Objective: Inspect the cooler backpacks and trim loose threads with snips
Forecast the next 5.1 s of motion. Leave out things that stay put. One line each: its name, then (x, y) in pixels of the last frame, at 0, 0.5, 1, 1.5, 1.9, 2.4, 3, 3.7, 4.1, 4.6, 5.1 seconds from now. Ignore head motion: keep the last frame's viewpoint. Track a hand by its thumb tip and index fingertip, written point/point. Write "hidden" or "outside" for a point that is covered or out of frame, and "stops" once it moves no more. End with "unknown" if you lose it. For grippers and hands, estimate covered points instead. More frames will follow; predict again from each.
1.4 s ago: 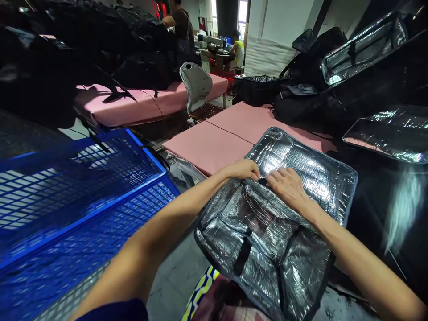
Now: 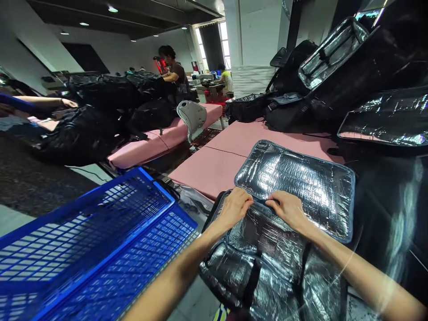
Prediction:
camouflage cooler backpack with foil lining: (278, 234) (275, 232) (279, 241) (281, 241) (280, 240) (280, 239) (276, 239) (276, 252) stops
small black thread snips: (269, 202) (273, 197) (295, 249) (303, 225) (286, 216) (288, 215) (280, 212) (299, 212) (314, 215) (296, 219) (295, 214)
left hand: (252, 200)/(251, 204) (242, 192)/(245, 202) (269, 215)/(271, 215) (274, 213)/(274, 215) (276, 214)/(276, 220) (261, 204)/(262, 205) (265, 200)/(264, 201) (275, 209)/(274, 212) (270, 204)/(270, 207) stops
right hand: (267, 201)/(267, 203) (270, 197)/(269, 200) (307, 241)/(296, 235) (303, 228)/(300, 216) (289, 217)/(289, 216) (294, 215)/(294, 217) (297, 216)/(287, 216) (295, 218)/(295, 223) (314, 223)/(312, 208) (309, 221)/(302, 224) (305, 214)/(302, 217)

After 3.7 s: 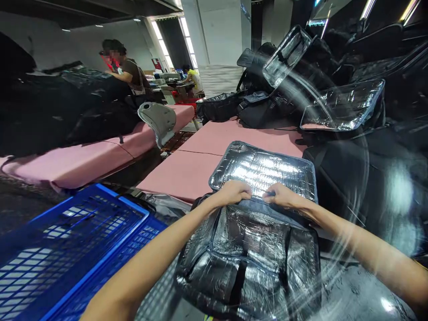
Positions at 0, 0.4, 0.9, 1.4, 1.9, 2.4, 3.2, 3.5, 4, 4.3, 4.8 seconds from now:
camouflage cooler backpack with foil lining: (253, 232) (254, 229) (253, 228) (253, 230) (254, 231) (253, 230) (254, 230) (255, 228) (253, 224) (254, 223) (261, 224)
small black thread snips: (269, 193) (281, 194) (267, 200) (265, 196) (274, 201) (272, 196) (268, 200) (274, 206) (280, 215) (282, 237) (275, 239)
left hand: (249, 196)/(249, 199) (244, 192)/(245, 195) (246, 192)/(246, 195) (246, 191)/(246, 195) (259, 196)/(258, 198) (257, 195)/(257, 199) (258, 195)/(258, 200) (213, 179)/(210, 184) (214, 195)/(210, 192) (213, 195)/(210, 191) (213, 197)/(210, 196)
right hand: (265, 200)/(267, 204) (281, 201)/(279, 189) (276, 199)/(272, 203) (273, 194)/(271, 197) (282, 199)/(283, 200) (281, 195)/(281, 197) (277, 199)/(276, 200) (279, 204)/(273, 199) (286, 220)/(275, 219) (290, 221)/(276, 220) (283, 222)/(281, 228)

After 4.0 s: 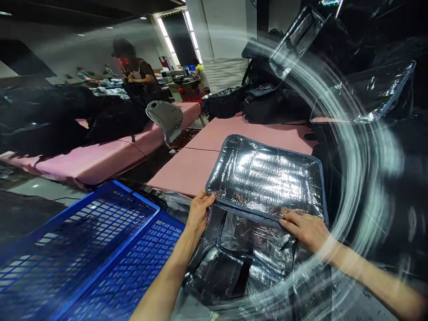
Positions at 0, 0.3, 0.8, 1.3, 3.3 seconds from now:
camouflage cooler backpack with foil lining: (257, 227) (258, 226) (266, 228) (264, 214) (240, 225)
small black thread snips: (286, 218) (288, 242) (281, 244) (335, 183) hidden
right hand: (293, 224)/(281, 222) (297, 225)/(282, 223) (289, 226)/(287, 233) (325, 180)/(324, 176) unknown

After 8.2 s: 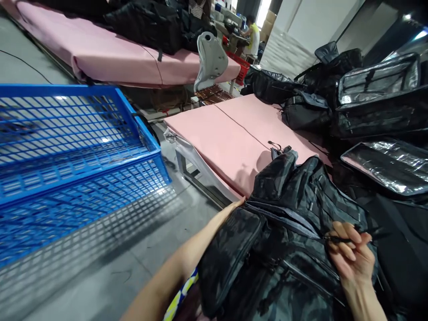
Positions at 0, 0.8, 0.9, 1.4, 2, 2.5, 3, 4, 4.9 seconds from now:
camouflage cooler backpack with foil lining: (288, 241) (304, 256) (299, 257) (293, 263) (289, 252) (280, 247) (288, 234) (303, 220) (310, 218)
small black thread snips: (338, 239) (353, 250) (354, 251) (360, 256) (356, 253) (351, 249) (364, 250) hidden (355, 211)
left hand: (246, 196)/(246, 202) (246, 198)/(253, 207) (241, 198)/(248, 203) (255, 210)/(255, 204) (240, 204)/(237, 199) unknown
right hand: (364, 229)/(350, 243) (241, 200)/(240, 201) (244, 197)/(242, 185) (353, 249)/(343, 249) (353, 249)/(337, 251) (346, 247)/(335, 246) (353, 239)/(343, 235) unknown

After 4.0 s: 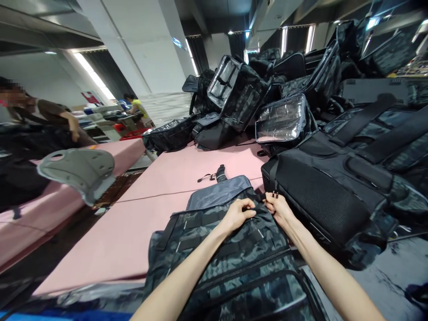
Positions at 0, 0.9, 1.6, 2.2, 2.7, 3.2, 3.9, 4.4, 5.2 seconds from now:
camouflage cooler backpack with foil lining: (224, 259) (223, 253) (221, 253) (223, 261) (221, 267) (223, 265) (224, 266) (224, 270) (213, 264)
small black thread snips: hidden (260, 196) (284, 177) (271, 200) (276, 199) (265, 206) (263, 207) (263, 199) (192, 196)
left hand: (254, 213)/(254, 212) (251, 197)/(255, 197) (250, 199)/(253, 197) (246, 200)/(250, 197) (258, 212)/(256, 212) (253, 210)/(256, 212) (254, 208)/(258, 210) (166, 224)/(174, 219) (158, 242)/(163, 231)

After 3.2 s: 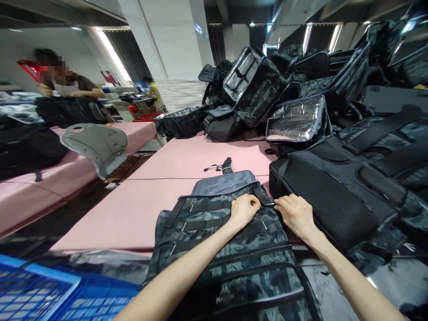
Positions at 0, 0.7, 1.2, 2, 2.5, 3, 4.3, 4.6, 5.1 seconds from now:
camouflage cooler backpack with foil lining: (224, 251) (225, 252) (225, 256) (215, 249) (211, 250) stops
small black thread snips: (270, 202) (268, 203) (270, 195) (201, 183) (198, 189) (193, 189) (195, 189) (193, 194) (192, 195)
left hand: (258, 205)/(261, 207) (259, 202)/(262, 205) (174, 205)/(181, 202) (166, 221)/(170, 212) (184, 198)/(187, 196) (181, 200)/(185, 197) (180, 202)/(185, 199) stops
right hand: (276, 205)/(275, 204) (276, 204)/(274, 205) (263, 198)/(262, 196) (186, 192)/(190, 197) (188, 193)/(195, 188) (196, 191)/(196, 187) (198, 191)/(199, 187) (197, 193)/(199, 189) (195, 195)/(197, 191)

